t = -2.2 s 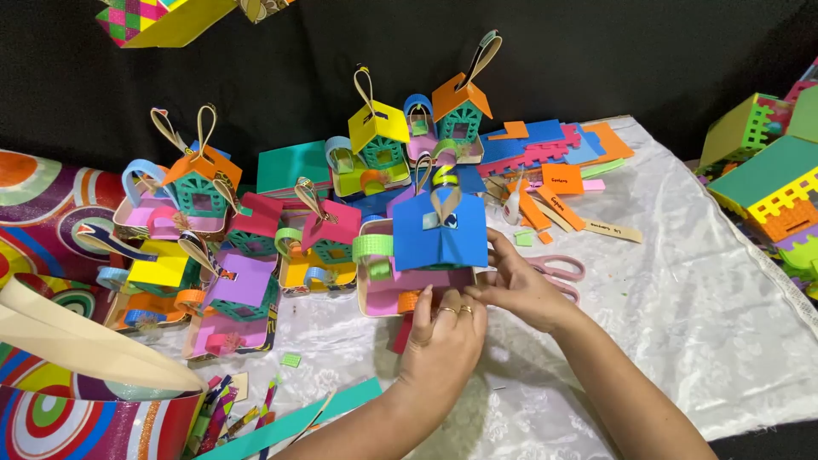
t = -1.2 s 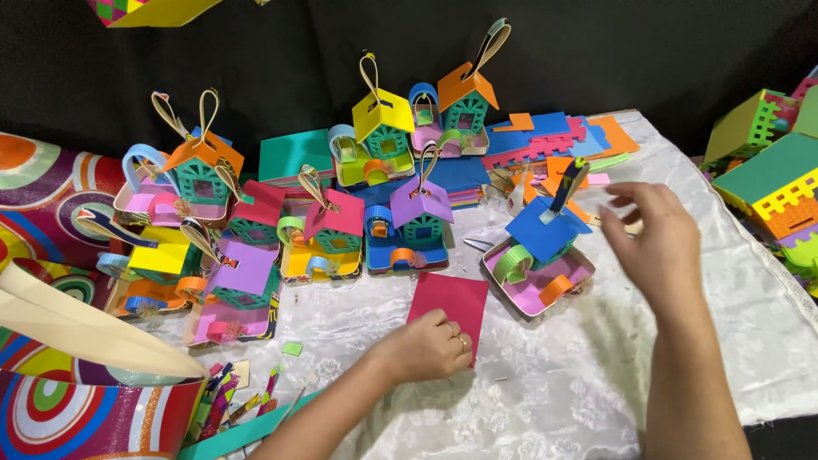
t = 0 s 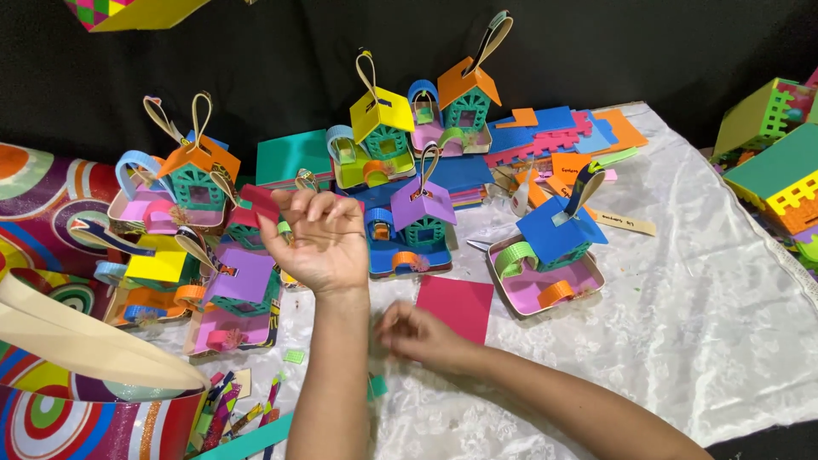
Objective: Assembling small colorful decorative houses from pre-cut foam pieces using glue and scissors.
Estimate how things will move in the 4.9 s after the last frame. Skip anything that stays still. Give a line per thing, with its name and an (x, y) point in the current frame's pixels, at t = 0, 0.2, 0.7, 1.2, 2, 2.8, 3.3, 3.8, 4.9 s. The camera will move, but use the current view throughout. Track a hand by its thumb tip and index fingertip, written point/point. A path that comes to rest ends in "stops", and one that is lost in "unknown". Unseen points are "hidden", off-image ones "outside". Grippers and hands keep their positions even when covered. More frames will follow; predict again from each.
red foam sheet: (454, 313) (448, 328) stops
red foam sheet: hidden hidden hidden hidden hidden hidden (161, 89) (379, 281) (383, 287)
teal foam sheet: (293, 157) (293, 157) (293, 157) (291, 142) (293, 134) (292, 131) (237, 101) (433, 279) (430, 279)
left hand: (262, 218)/(275, 194) (231, 201)/(248, 188) (285, 177)/(289, 179) (286, 167)/(278, 163) (287, 159)/(292, 145) (288, 153)/(288, 153) (209, 134)/(195, 123) (375, 304)/(384, 284) (378, 307)/(383, 301)
right hand: (382, 344)/(378, 326) (420, 295)/(417, 283) (433, 289)/(430, 284) (435, 288)/(431, 283) (434, 286)/(432, 283) (434, 285)/(433, 282) (435, 287)/(432, 283) (446, 267)/(445, 251) (451, 262)/(449, 243)

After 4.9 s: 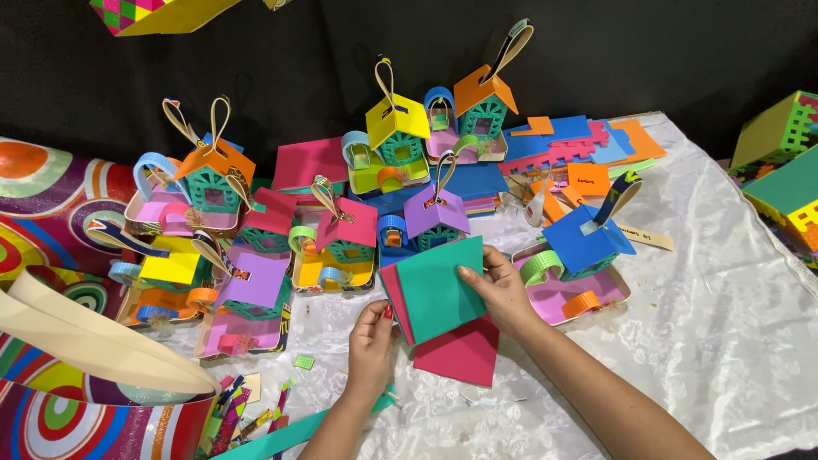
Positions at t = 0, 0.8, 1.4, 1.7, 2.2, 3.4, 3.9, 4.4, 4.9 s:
red foam sheet: (458, 349) (458, 349) (458, 349) (458, 349) (458, 349) (458, 349) (458, 349) (441, 312) (425, 276)
red foam sheet: (394, 294) (461, 214) (399, 298) (419, 285) (410, 269) (497, 222) (467, 237) (455, 286) (430, 324)
teal foam sheet: (442, 289) (500, 228) (444, 281) (512, 237) (423, 303) (444, 339) (456, 348) (396, 309) (403, 313)
teal foam sheet: hidden (396, 284) (420, 341) (424, 337) (394, 337) (411, 298) (419, 299) (378, 283) (397, 303)
left hand: (387, 314)/(392, 307) (361, 309)/(362, 299) (398, 318)/(398, 305) (393, 316)/(386, 305) (375, 331)/(398, 309) (410, 331)/(412, 320) (430, 335)/(423, 319) (387, 316)/(377, 293) (408, 335)/(398, 307)
right hand: (463, 271)/(461, 251) (539, 227)/(569, 218) (474, 256)/(470, 249) (560, 217)/(561, 214) (450, 274)/(443, 259) (545, 228)/(566, 217) (521, 241)/(530, 223) (495, 260)/(501, 239) (459, 274)/(448, 256)

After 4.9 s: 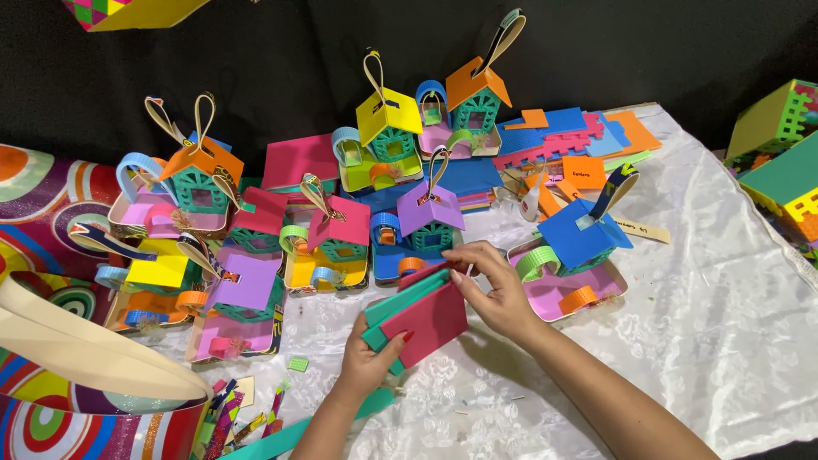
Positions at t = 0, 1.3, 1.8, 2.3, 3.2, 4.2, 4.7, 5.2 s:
red foam sheet: (419, 275) (376, 256) (284, 255) (357, 302) hidden hidden hidden hidden
red foam sheet: (426, 323) (397, 302) (341, 275) (411, 295) (283, 267) (287, 135) (295, 158) (296, 158)
teal foam sheet: (396, 314) (472, 208) (449, 361) stops
teal foam sheet: (391, 303) (349, 311) (321, 324) (380, 321) hidden hidden hidden hidden
left hand: (404, 334)/(393, 306) (369, 319)/(355, 291) (322, 308)/(299, 286) (387, 325)/(352, 293) (294, 300)/(268, 293) (259, 167)/(257, 156) (293, 190)/(299, 180) (281, 184)/(285, 180)
right hand: (454, 272)/(443, 255) (531, 226)/(539, 219) (446, 289)/(437, 274) (434, 299)/(428, 263) (442, 350)/(441, 315) (440, 333)/(450, 314) stops

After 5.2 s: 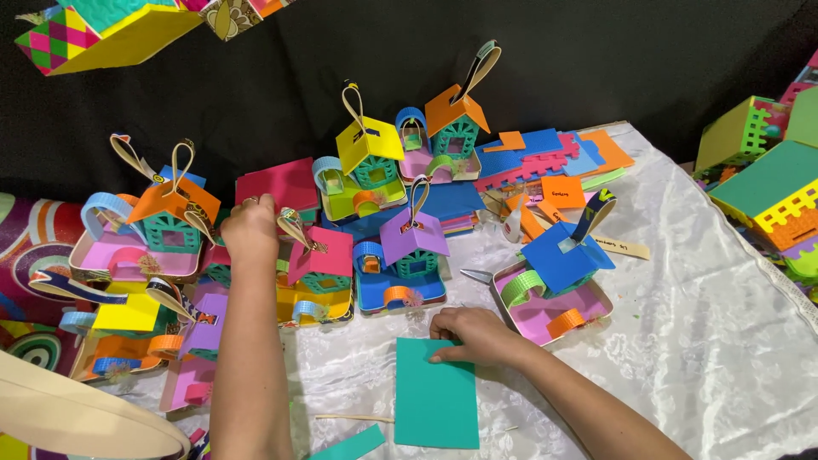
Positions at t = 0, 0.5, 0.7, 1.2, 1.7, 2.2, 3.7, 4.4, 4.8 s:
blue-roofed foam house on pink tray: (557, 281) (557, 281) (557, 281) (557, 281) (557, 281) (552, 286) (504, 300) (402, 287) (221, 132)
teal foam sheet: (436, 392) (417, 360) (414, 360) (402, 387) (406, 386) (407, 388) stops
left hand: (261, 213)/(265, 209) (258, 258)/(241, 253) (378, 346)/(363, 314) (371, 362)/(383, 344) (378, 363)/(383, 340) (377, 362)/(384, 340) (455, 353)/(461, 346) (346, 374)/(359, 362) (233, 224)/(232, 225)
right hand: (432, 363)/(439, 343) (433, 322)/(433, 316) (433, 324)/(433, 318) (449, 314)/(453, 312) (492, 281)/(493, 279) (567, 235)/(605, 211) (563, 230)/(543, 252) (510, 277)/(513, 279) (511, 283)/(511, 276)

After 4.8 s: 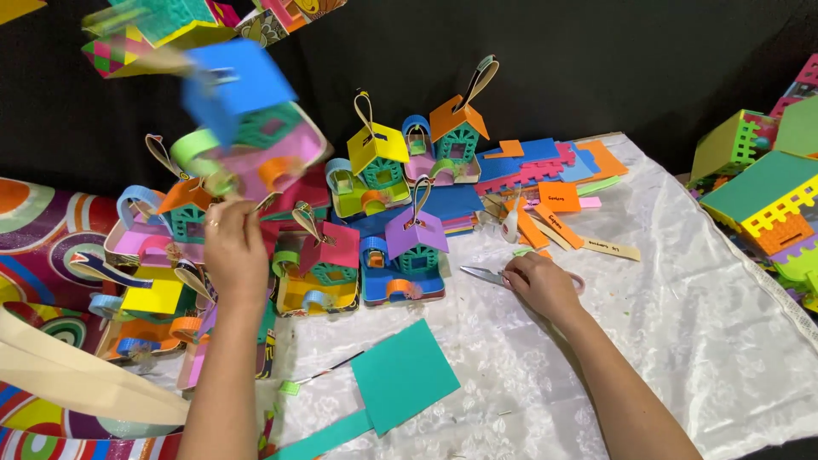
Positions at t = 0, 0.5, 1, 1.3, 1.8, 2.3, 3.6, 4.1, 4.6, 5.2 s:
blue-roofed foam house on pink tray: (249, 128) (280, 153) (269, 162) (273, 165) (285, 166) stops
teal foam sheet: (404, 377) (404, 377) (404, 377) (404, 377) (404, 377) (404, 377) (438, 366) (440, 365) (440, 365) (442, 347)
pink-handled scissors: (511, 280) (511, 280) (511, 280) (511, 280) (511, 280) (523, 278) (545, 280) stops
left hand: (254, 211)/(254, 211) (267, 218)/(271, 214) (240, 220)/(246, 218) (260, 225)/(264, 224) (253, 215)/(255, 213) (275, 247)/(255, 237) (455, 415)/(442, 337) (454, 417)/(442, 336) (455, 418)/(446, 331) (406, 356)/(385, 322)
right hand: (507, 276)/(508, 271) (507, 275)/(506, 271) (507, 274)/(507, 271) (507, 273)/(507, 270) (506, 274)/(507, 271) (511, 280)/(513, 268) (509, 219)/(518, 225) (506, 227)/(517, 226) (498, 227)/(513, 212) (467, 317)/(471, 304)

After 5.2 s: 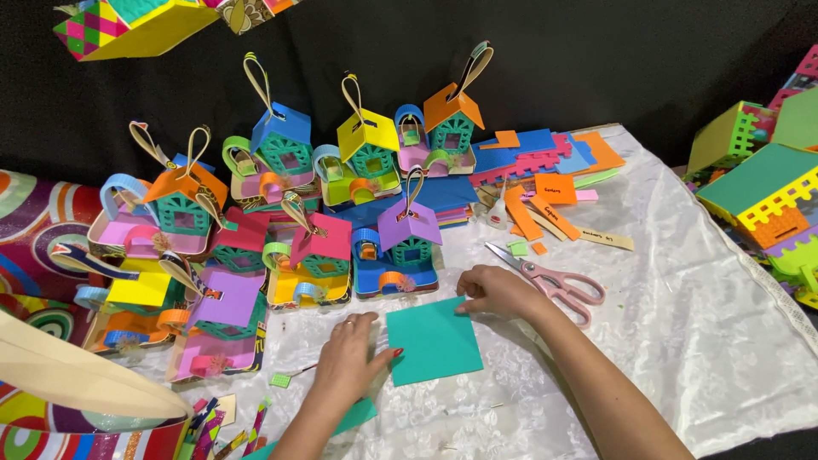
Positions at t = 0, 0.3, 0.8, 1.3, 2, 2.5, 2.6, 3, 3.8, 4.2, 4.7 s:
teal foam sheet: (433, 341) (434, 345) (444, 327) (451, 341) (448, 339) (446, 338) (446, 339) (438, 330) (440, 331) (442, 334) (443, 337)
left hand: (397, 350)/(376, 316) (392, 386)/(371, 334) (417, 329)/(399, 288) (407, 330)/(405, 311) (407, 329)/(401, 305) (403, 328)/(399, 304) (402, 328)/(398, 304) (395, 321)/(391, 301) (386, 318)/(390, 297) (392, 321)/(394, 301) (392, 320)/(395, 303)
right hand: (458, 311)/(462, 298) (462, 320)/(468, 306) (473, 295)/(465, 293) (469, 296)/(462, 299) (437, 291)/(431, 279) (436, 283)/(431, 275) (436, 285)/(431, 270) (453, 298)/(449, 284) (460, 292)/(452, 288) stops

